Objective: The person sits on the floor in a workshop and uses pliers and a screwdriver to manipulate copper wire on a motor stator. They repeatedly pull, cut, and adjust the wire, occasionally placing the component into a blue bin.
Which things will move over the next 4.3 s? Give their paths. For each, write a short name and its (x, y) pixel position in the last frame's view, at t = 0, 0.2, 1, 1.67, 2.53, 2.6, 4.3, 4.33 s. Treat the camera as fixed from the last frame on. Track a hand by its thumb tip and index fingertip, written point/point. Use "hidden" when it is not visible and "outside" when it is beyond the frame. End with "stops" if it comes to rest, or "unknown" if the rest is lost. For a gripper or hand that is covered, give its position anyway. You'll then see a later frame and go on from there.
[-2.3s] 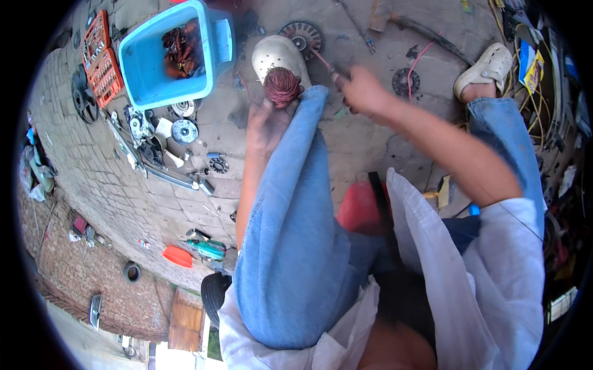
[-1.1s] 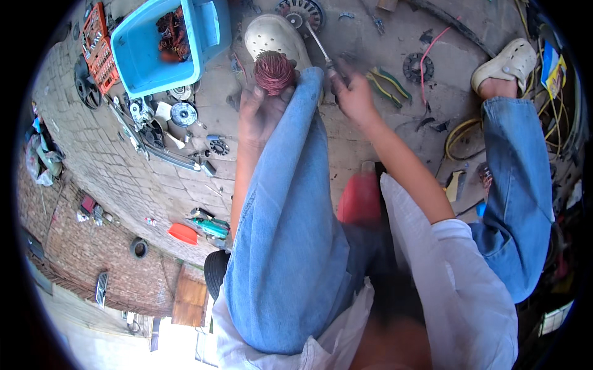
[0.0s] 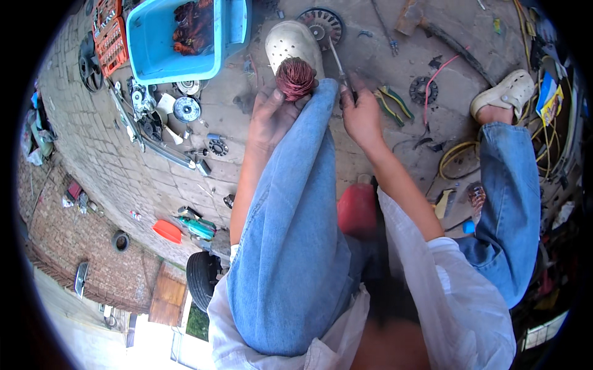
long flathead screwdriver: (342, 74) (339, 72) (349, 71) (364, 72) (362, 15) (361, 15) (364, 67) (364, 69)
right hand: (343, 89)/(347, 77) (340, 87)/(345, 72) (352, 81)/(355, 68) (371, 83)/(366, 74) (373, 21)/(372, 16) (373, 18)/(373, 15) (367, 73)/(366, 60) (364, 75)/(364, 63)

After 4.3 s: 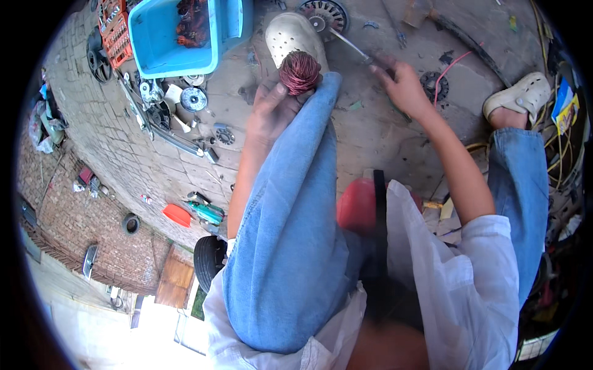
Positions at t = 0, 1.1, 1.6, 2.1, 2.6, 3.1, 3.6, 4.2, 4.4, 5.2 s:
long flathead screwdriver: (370, 60) (385, 46) (388, 41) (392, 37) (394, 50) (376, 54) (351, 65) (345, 63) stops
right hand: (368, 67)/(369, 54) (379, 46)/(386, 28) (331, 27)/(328, 14) (380, 51)/(396, 38) (412, 69)/(423, 66) (366, 66)/(387, 63) (343, 76)/(355, 74) (339, 78)/(352, 78) (338, 79)/(348, 78) (338, 65)/(342, 73)

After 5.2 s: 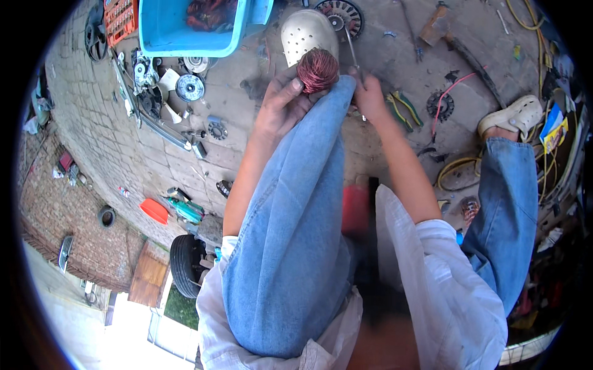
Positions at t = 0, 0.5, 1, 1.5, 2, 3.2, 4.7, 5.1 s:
long flathead screwdriver: (357, 68) (359, 68) (365, 67) (425, 81) stops
green and yellow pliers: (402, 108) (402, 108) (402, 108) (402, 108) (398, 107) (365, 49) (394, 39) (409, 28)
right hand: (349, 71)/(350, 79) (359, 75)/(359, 72) (363, 69)/(362, 78) (404, 96)/(425, 88) (392, 115)/(401, 114) (365, 33)/(371, 47) (423, 59)/(429, 50) (435, 42)/(440, 34)

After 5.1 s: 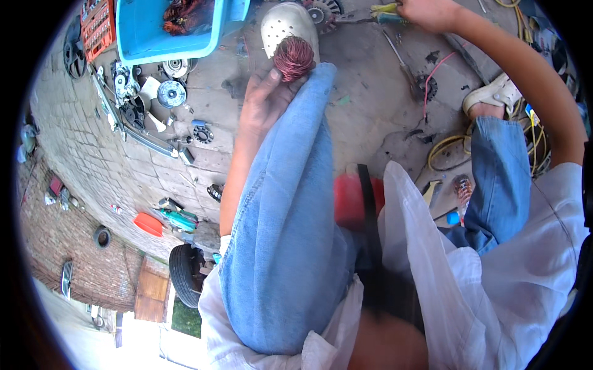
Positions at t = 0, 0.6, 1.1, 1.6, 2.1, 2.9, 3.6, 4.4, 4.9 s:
bundle of copper wire: (294, 58) (301, 56) (349, 51) (361, 47) stops
green and yellow pliers: (385, 13) (396, 89) (396, 96) (396, 103) (396, 103) (396, 103) (396, 103) (396, 103) hidden
left hand: (276, 70)/(292, 51) (286, 66)/(297, 47) (346, 58)/(339, 41) (254, 34)/(296, 26) (181, 159)/(188, 127) outside/(116, 359) (445, 130)/(361, 54) (332, 328)/(269, 306) (285, 339)/(277, 333)
right hand: (412, 24)/(417, 17) (408, 108)/(412, 93) (348, 65)/(357, 43) (370, 57)/(385, 44) (404, 180)/(419, 156) (562, 201)/(574, 182) unknown

